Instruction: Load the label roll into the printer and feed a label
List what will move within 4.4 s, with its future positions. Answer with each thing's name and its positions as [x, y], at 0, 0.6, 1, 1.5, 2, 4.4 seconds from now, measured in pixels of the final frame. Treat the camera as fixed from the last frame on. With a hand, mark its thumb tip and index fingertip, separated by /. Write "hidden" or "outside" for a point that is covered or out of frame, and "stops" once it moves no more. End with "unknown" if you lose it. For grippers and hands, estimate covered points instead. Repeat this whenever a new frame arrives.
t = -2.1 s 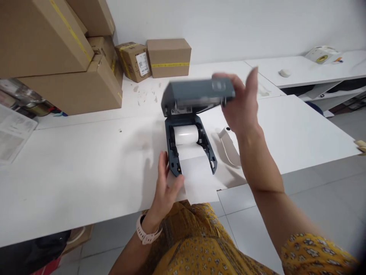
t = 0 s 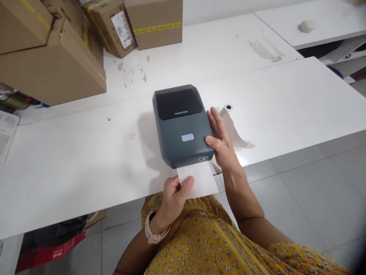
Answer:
dark grey label printer: [183, 127] [178, 121] [182, 124] [183, 126] [180, 117] [180, 110]
large white label roll: [198, 180] [195, 178] [195, 178] [195, 178] [195, 178] [230, 91]
left hand: [191, 176]/[190, 192] [174, 164]/[156, 140] [177, 165]/[156, 140] [166, 167]/[155, 141] [144, 129]/[141, 95] [172, 128]/[153, 103]
right hand: [206, 137]/[209, 109] [186, 149]/[185, 147] [208, 146]/[198, 133] [223, 147]/[213, 127] [244, 80]/[218, 42] [225, 99]/[228, 66]

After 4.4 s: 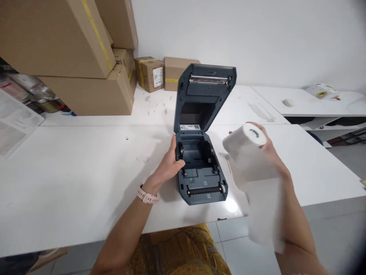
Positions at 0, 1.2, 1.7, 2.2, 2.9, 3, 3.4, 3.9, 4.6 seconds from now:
dark grey label printer: [198, 145] [198, 144] [195, 142] [196, 142] [195, 141] [195, 141] [198, 140] [196, 150] [195, 160]
large white label roll: [245, 142] [220, 142] stops
small white paper roll: hidden [238, 151] [194, 160] [193, 160] [195, 160] [195, 161] [199, 164] [196, 161] [215, 209]
left hand: [188, 160]/[173, 133] [189, 158]/[174, 132] [185, 160]/[174, 132] [184, 158]/[174, 132] [189, 158]/[175, 132] [189, 157]/[174, 133] [203, 180]/[201, 159] [211, 228]/[221, 214] [193, 179]/[179, 157]
right hand: [239, 146]/[241, 121] [240, 159]/[224, 142] [191, 162]/[186, 154] [201, 197]/[192, 185] [204, 200]/[194, 188] [211, 202]/[198, 189] [255, 64]/[241, 60] unknown

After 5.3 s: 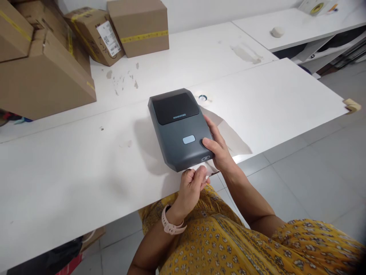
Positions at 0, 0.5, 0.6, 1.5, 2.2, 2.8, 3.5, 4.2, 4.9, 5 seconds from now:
dark grey label printer: [181, 130] [181, 130] [181, 131] [179, 115] [178, 111] stops
small white paper roll: [203, 169] [178, 129] [178, 129] [178, 129] [178, 129] [178, 129] [176, 130] [197, 123] [221, 115] [221, 115]
left hand: [207, 162]/[205, 181] [199, 182]/[196, 200] [188, 181]/[190, 197] [153, 126]/[149, 117] [169, 130]/[154, 113] [168, 130]/[154, 113] [166, 132]/[153, 112] [163, 133]/[152, 111] stops
right hand: [203, 137]/[202, 115] [195, 152]/[189, 143] [193, 153]/[187, 144] [220, 79]/[223, 10] [211, 45]/outside [178, 94]/[172, 95] [178, 128]/[174, 131] unknown

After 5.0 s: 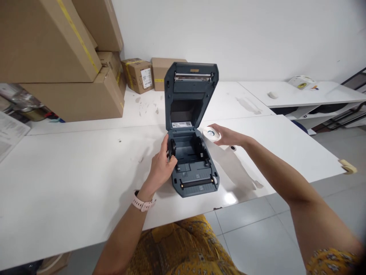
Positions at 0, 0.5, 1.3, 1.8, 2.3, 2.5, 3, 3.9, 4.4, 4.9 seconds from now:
dark grey label printer: [189, 139] [188, 140] [186, 136] [188, 135] [188, 136] [189, 136] [190, 152] [193, 156] stops
large white label roll: [211, 136] [203, 136] [186, 147] [187, 149] [187, 149] [187, 149] [187, 149] [187, 149] [207, 214] [209, 211]
left hand: [175, 156]/[168, 134] [174, 157]/[168, 134] [175, 157]/[167, 134] [173, 155]/[169, 137] [177, 152]/[168, 137] [170, 148]/[167, 137] [155, 144]/[159, 139] [184, 173]/[171, 154] [204, 209]/[199, 225] [193, 213]/[182, 236]
right hand: [212, 144]/[206, 130] [196, 155]/[188, 134] [189, 180]/[178, 158] [190, 197]/[185, 172] [201, 196]/[196, 164] [232, 134]/[225, 102] [249, 94]/[214, 114] [209, 168]/[207, 144] [209, 166]/[207, 146] [206, 173]/[207, 157]

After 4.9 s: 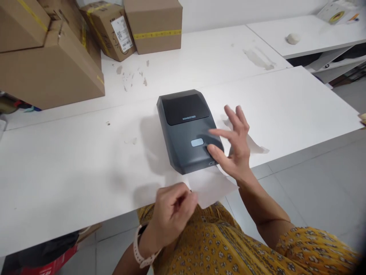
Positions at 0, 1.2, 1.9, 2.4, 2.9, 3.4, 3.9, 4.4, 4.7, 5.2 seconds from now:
dark grey label printer: [190, 131] [188, 122] [185, 107] [184, 108] [185, 112] [184, 112] [185, 111] [184, 110] stops
large white label roll: [210, 186] [182, 130] [182, 130] [181, 124] [227, 84] [214, 100] stops
small white paper roll: [228, 121] [228, 121] [228, 121] [228, 121] [228, 121] [228, 121] [251, 107] [184, 133] [180, 134] [181, 133]
left hand: [194, 190]/[184, 210] [147, 129]/[155, 109] [170, 132]/[162, 119] [168, 136]/[163, 118] [168, 136]/[163, 116] [169, 134]/[162, 115] [170, 135]/[162, 115] [170, 135]/[163, 116] [170, 135]/[162, 115] [173, 132]/[165, 115]

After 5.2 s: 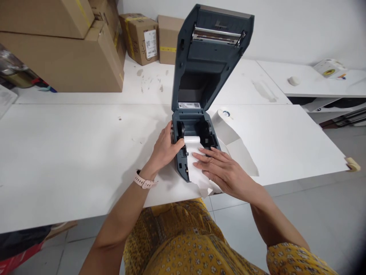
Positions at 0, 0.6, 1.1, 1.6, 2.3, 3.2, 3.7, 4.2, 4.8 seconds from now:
dark grey label printer: [194, 121] [195, 119] [195, 119] [195, 120] [207, 131] [201, 145] [206, 143] [209, 146] [203, 142]
small white paper roll: [192, 141] [193, 141] [195, 141] [195, 141] [195, 142] [204, 181] [207, 180] [207, 186] [202, 187]
left hand: [182, 139]/[177, 121] [184, 138]/[176, 121] [188, 138]/[175, 120] [188, 137]/[177, 119] [204, 202]/[211, 187] [196, 156]/[188, 142] [206, 182]/[205, 196] [217, 184]/[210, 199] [199, 188]/[197, 204]
right hand: [205, 174]/[190, 164] [206, 176]/[196, 164] [210, 178]/[201, 168] [251, 197]/[224, 179] [291, 29]/[233, 66] [220, 158]/[217, 133] [223, 159]/[223, 137] [220, 161]/[223, 147] [202, 174]/[204, 157]

